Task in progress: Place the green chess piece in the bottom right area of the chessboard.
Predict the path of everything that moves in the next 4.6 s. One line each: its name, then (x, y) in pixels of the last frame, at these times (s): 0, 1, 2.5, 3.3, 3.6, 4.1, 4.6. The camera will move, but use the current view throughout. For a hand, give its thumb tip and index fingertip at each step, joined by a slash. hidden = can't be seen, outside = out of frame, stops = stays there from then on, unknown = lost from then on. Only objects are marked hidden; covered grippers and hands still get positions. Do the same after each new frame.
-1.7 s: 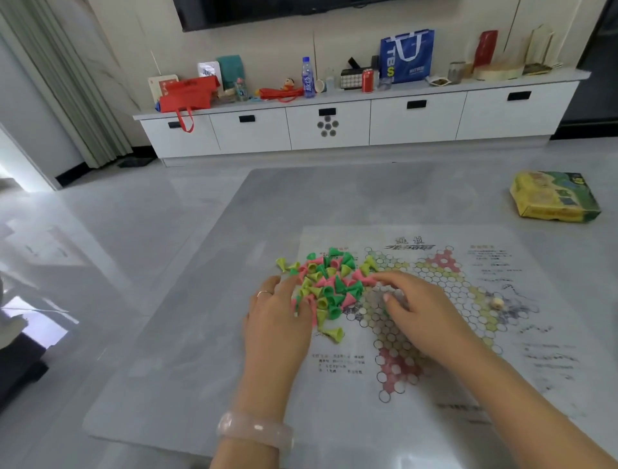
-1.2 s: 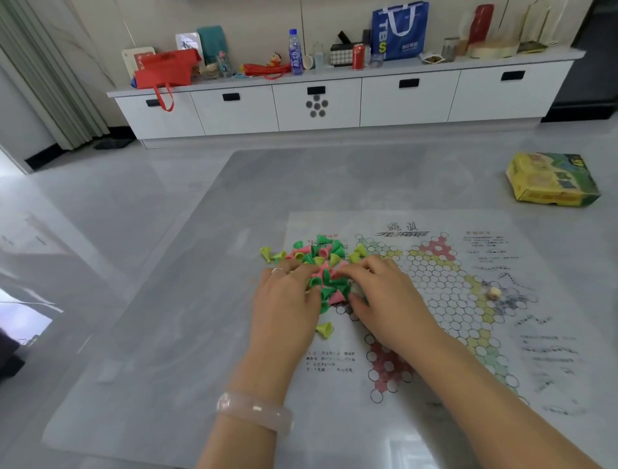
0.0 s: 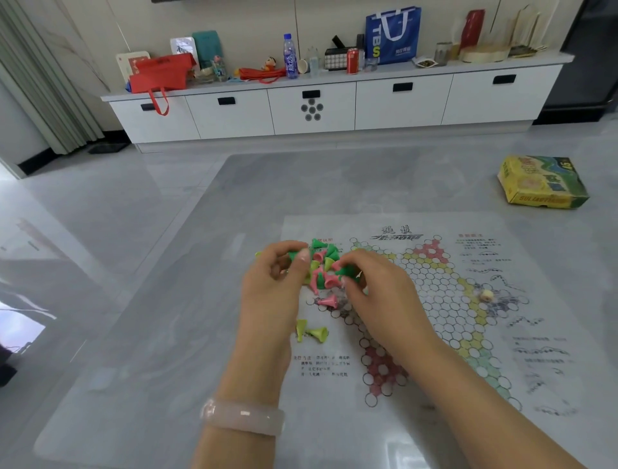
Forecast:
green cone game piece: (350, 272) (419, 269) (522, 401) (525, 407) stops
green cone game piece: hidden hidden (379, 325) (383, 325) (469, 355) (493, 356) (560, 344)
yellow-green cone game piece: hidden (328, 306) (364, 352) (367, 355) (431, 397) hidden hidden
left hand: (304, 249)/(310, 247) (339, 265)/(347, 270) (377, 317)/(384, 321) (384, 317)/(392, 323) (468, 333)/(463, 358) (483, 337)/(488, 357) (467, 329)/(480, 327)
right hand: (342, 275)/(333, 268) (409, 273)/(410, 262) (518, 406)/(513, 397) (523, 400)/(523, 389) (528, 335)/(519, 339) (489, 362)/(478, 352) (551, 339)/(549, 336)

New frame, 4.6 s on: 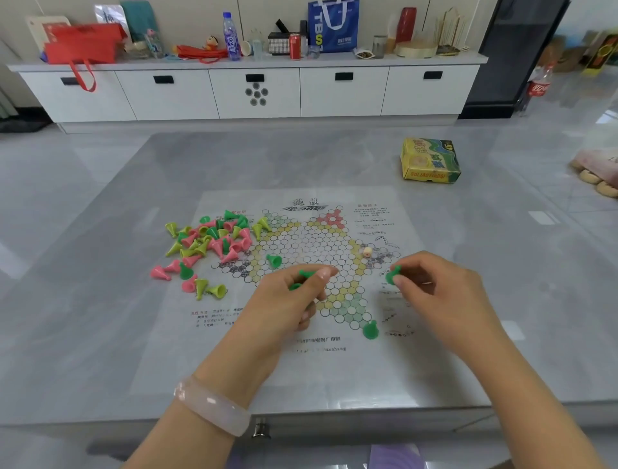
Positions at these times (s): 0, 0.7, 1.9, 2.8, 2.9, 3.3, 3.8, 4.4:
green cone game piece: (393, 277) (367, 312) stops
green cone game piece: (306, 276) (294, 272) (316, 292) (351, 320) stops
left hand: (327, 271)/(340, 270) (314, 274)/(318, 271) (333, 298)/(344, 289) (299, 283)/(316, 283) (298, 282)/(316, 282) (298, 280)/(318, 283) stops
right hand: (394, 277)/(388, 272) (373, 311)/(360, 307) (371, 279)/(357, 274) (347, 306)/(343, 304) (348, 306)/(345, 303) (347, 311)/(343, 307) (354, 300)/(344, 299) (348, 308)/(345, 308)

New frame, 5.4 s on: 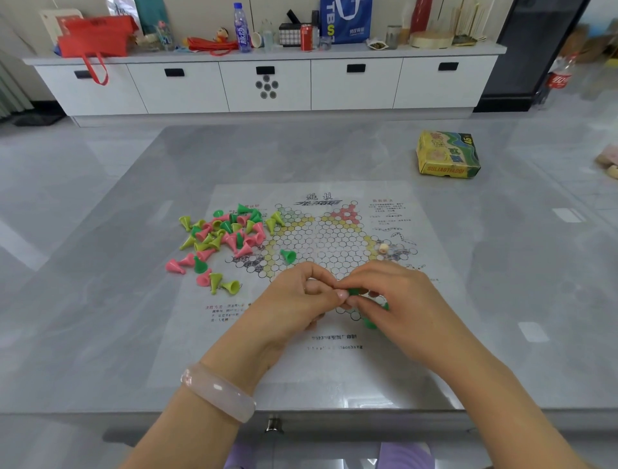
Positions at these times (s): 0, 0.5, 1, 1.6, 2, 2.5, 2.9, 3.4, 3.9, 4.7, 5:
green cone game piece: (355, 291) (387, 292) (381, 295) stops
green cone game piece: hidden hidden hidden hidden (310, 290) (306, 290) (317, 290) (325, 288) (324, 287) (362, 301) (366, 305)
yellow-green cone game piece: hidden (291, 302) (290, 300) (291, 298) (298, 301) (296, 300) (305, 299) (311, 306) (313, 304) (279, 302) (282, 293)
left hand: (349, 292)/(342, 285) (296, 297)/(314, 277) (294, 295)/(312, 274) (294, 294)/(312, 273) (303, 290)/(317, 274) (304, 286)/(314, 271) (308, 291)/(323, 270) (320, 295)/(341, 261) (325, 282)/(344, 254) (276, 293)/(296, 260) (278, 285)/(295, 259)
right hand: (341, 298)/(327, 289) (390, 287)/(382, 285) (384, 293)/(377, 290) (393, 291)/(377, 282) (389, 285)/(372, 284) (390, 289)/(373, 290) (377, 266)/(359, 263) (333, 287)/(320, 279) (336, 283)/(325, 281) (362, 289)/(363, 294) (363, 291)/(364, 293)

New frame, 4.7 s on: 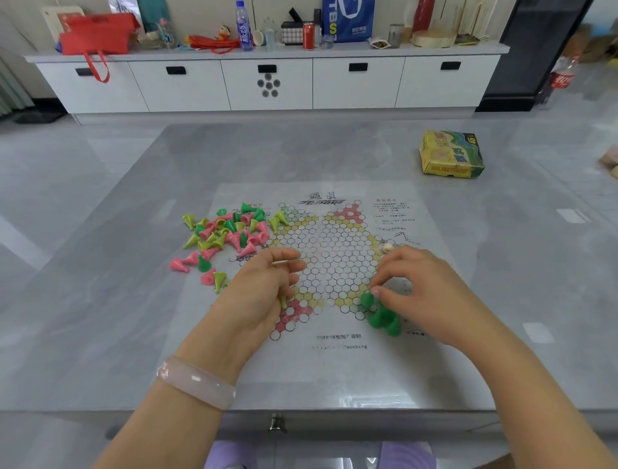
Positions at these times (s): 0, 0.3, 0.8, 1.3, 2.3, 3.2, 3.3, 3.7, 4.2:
green cone game piece: hidden hidden hidden hidden hidden (259, 210) (265, 213) (258, 203) (285, 192)
yellow-green cone game piece: (284, 302) (287, 292) (285, 290) (284, 290) (221, 246) hidden hidden hidden hidden
left hand: (281, 292)/(301, 259) (283, 284)/(300, 258) (287, 283)/(302, 257) (288, 282)/(302, 257) (212, 241)/(229, 219) (264, 214)/(266, 208) (267, 215)/(270, 209) (257, 203)/(262, 207) (285, 195)/(288, 194)
right hand: (367, 289)/(368, 293) (368, 291)/(369, 292) (369, 285)/(370, 292) (368, 288)/(371, 294) (379, 235)/(373, 260) (367, 233)/(354, 247) (365, 234)/(352, 247) (366, 235)/(353, 248) (361, 233)/(345, 238)

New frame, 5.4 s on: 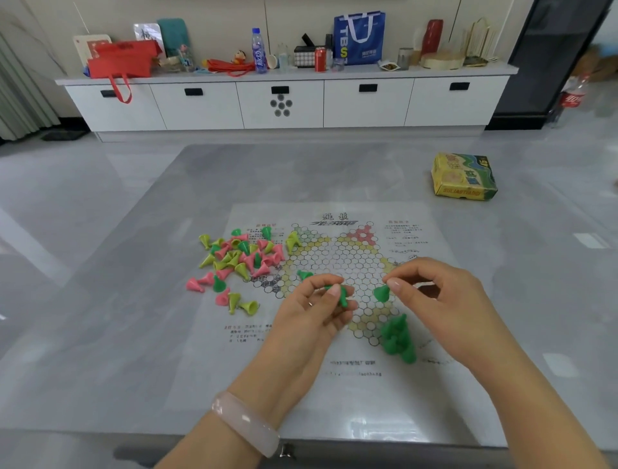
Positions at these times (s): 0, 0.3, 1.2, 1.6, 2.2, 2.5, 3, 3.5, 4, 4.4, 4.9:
green cone game piece: (381, 293) (374, 336) stops
green cone game piece: (343, 295) (325, 289) (328, 291) (349, 305) (392, 280) (393, 306) stops
green cone game piece: hidden hidden hidden hidden (342, 305) (339, 305) (338, 305) (338, 304) (342, 297) (346, 303) (367, 270)
left hand: (337, 287)/(343, 281) (322, 279)/(330, 273) (328, 282)/(333, 278) (347, 290)/(353, 293) (335, 292)/(352, 290) (334, 294)/(350, 289) (333, 293)/(349, 289) (333, 294)/(348, 290) (339, 285)/(347, 295) (344, 285)/(355, 303) (306, 273)/(319, 247)
right hand: (385, 283)/(380, 287) (367, 322)/(366, 328) (371, 309)/(365, 311) (351, 306)/(346, 299) (401, 275)/(396, 276) (400, 294)/(394, 297) (402, 291)/(395, 298) (398, 292)/(395, 303) (392, 270)/(382, 274) (348, 303)/(341, 301) (372, 267)/(367, 270)

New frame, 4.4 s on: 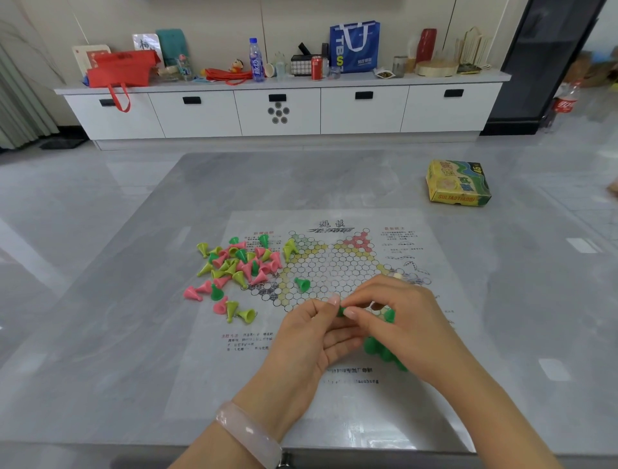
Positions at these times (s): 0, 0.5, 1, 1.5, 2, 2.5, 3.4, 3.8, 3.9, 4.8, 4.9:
green cone game piece: (342, 310) (362, 278) (364, 276) (367, 273) (368, 272) (372, 274) (374, 279) (362, 282) hidden hidden hidden
bunch of green cone pieces: hidden hidden hidden hidden hidden (211, 279) (206, 270) (203, 265) hidden hidden hidden
left hand: (340, 293)/(351, 311) (303, 281)/(316, 255) (286, 267)/(294, 270) (199, 238)/(198, 241) (221, 257)/(212, 256) (218, 276)/(231, 279) (233, 285)/(226, 283) (206, 259)/(187, 253) unknown
right hand: (344, 311)/(337, 308) (368, 274)/(363, 278) (370, 273)/(365, 276) (372, 270)/(368, 275) (374, 270)/(370, 275) (376, 271)/(372, 277) (379, 273)/(375, 281) (367, 271)/(360, 277) unknown

